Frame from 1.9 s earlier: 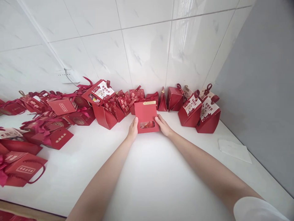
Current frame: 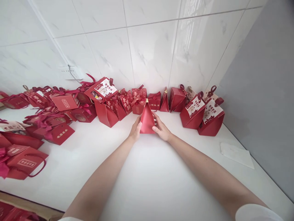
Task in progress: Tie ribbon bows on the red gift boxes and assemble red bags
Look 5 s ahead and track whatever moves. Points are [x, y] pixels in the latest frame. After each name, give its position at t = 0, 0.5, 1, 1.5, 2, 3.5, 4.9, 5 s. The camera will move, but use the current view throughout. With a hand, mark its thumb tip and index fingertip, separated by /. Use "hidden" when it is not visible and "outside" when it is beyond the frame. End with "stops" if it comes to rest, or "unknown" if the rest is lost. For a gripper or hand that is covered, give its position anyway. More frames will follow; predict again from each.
red gift box with window and gold loop: [147, 119] [145, 116] [147, 122] [153, 125] [156, 127] [159, 129] [158, 124] [155, 120]
right hand: [152, 126]/[152, 111] [147, 127]/[153, 111] [145, 126]/[144, 113] [151, 113]/[153, 112] [156, 110]/[154, 108] [164, 104]/[154, 103] [159, 110]/[160, 111] [161, 108]/[160, 107]

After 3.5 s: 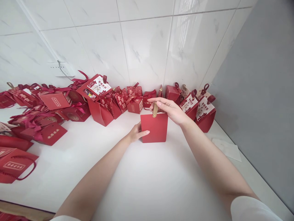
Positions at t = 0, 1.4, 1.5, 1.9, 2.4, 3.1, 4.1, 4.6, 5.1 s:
red gift box with window and gold loop: [154, 127] [153, 122] [150, 118] [145, 114] stops
left hand: [149, 132]/[151, 123] [145, 123]/[145, 117] [141, 119]/[141, 116] [136, 116]/[141, 116] [137, 119]/[138, 118] [137, 117]/[141, 115] [141, 119]/[134, 110] [140, 118]/[140, 113] unknown
right hand: [158, 102]/[149, 101] [154, 108]/[155, 110] [156, 106]/[155, 106] [153, 115]/[152, 109] [154, 114]/[151, 110] [153, 115]/[151, 111] [153, 116]/[151, 112] [149, 120]/[149, 108] [149, 120]/[148, 110]

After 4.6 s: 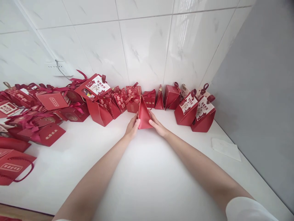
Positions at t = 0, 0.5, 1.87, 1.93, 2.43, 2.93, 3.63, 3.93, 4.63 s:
right hand: [149, 119]/[149, 108] [148, 120]/[148, 109] [149, 116]/[151, 114] [149, 116]/[150, 113] [151, 115]/[149, 116] [151, 115]/[150, 117] [153, 115]/[150, 117] [152, 115]/[149, 116] [154, 118]/[150, 117]

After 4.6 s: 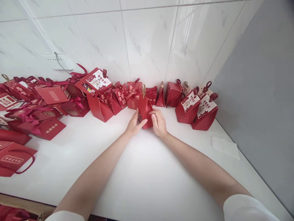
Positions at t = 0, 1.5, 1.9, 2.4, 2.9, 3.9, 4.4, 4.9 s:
red gift box with window and gold loop: [145, 112] [142, 123] [133, 127] [134, 128] [130, 128] [142, 111] [142, 113] [140, 116]
left hand: [145, 119]/[138, 108] [135, 124]/[133, 117] [114, 128]/[110, 121] [140, 140]/[118, 119] [125, 144]/[127, 129] [132, 114]/[136, 114] [131, 117]/[134, 116] [128, 116]/[134, 119]
right hand: [155, 114]/[151, 114] [152, 115]/[152, 110] [158, 113]/[152, 112] [155, 116]/[152, 119] [149, 128]/[148, 128] [151, 113]/[148, 116] [151, 114]/[147, 113] [151, 115]/[146, 117]

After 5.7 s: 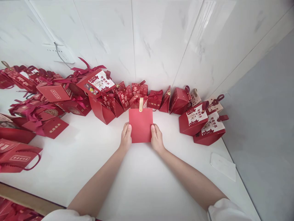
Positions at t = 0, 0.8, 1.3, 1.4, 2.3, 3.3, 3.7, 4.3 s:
red gift box with window and gold loop: [141, 125] [140, 130] [141, 128] [141, 127] [144, 121] [143, 122] [143, 122] [144, 119]
left hand: [130, 125]/[135, 124] [129, 126]/[133, 124] [132, 127]/[137, 121] [132, 126]/[137, 122] [134, 126]/[138, 124] [133, 125]/[134, 128] [133, 124]/[134, 127] [145, 139]/[136, 117]
right hand: [153, 126]/[148, 128] [153, 127]/[148, 129] [154, 124]/[151, 129] [154, 123]/[152, 130] [155, 123]/[153, 127] [155, 124]/[151, 125] [154, 123]/[152, 126] [149, 130]/[148, 121]

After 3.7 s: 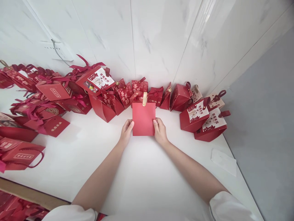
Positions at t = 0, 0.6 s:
left hand: [133, 121]/[134, 125] [146, 136]/[137, 114]
right hand: [155, 120]/[152, 123] [149, 127]/[148, 118]

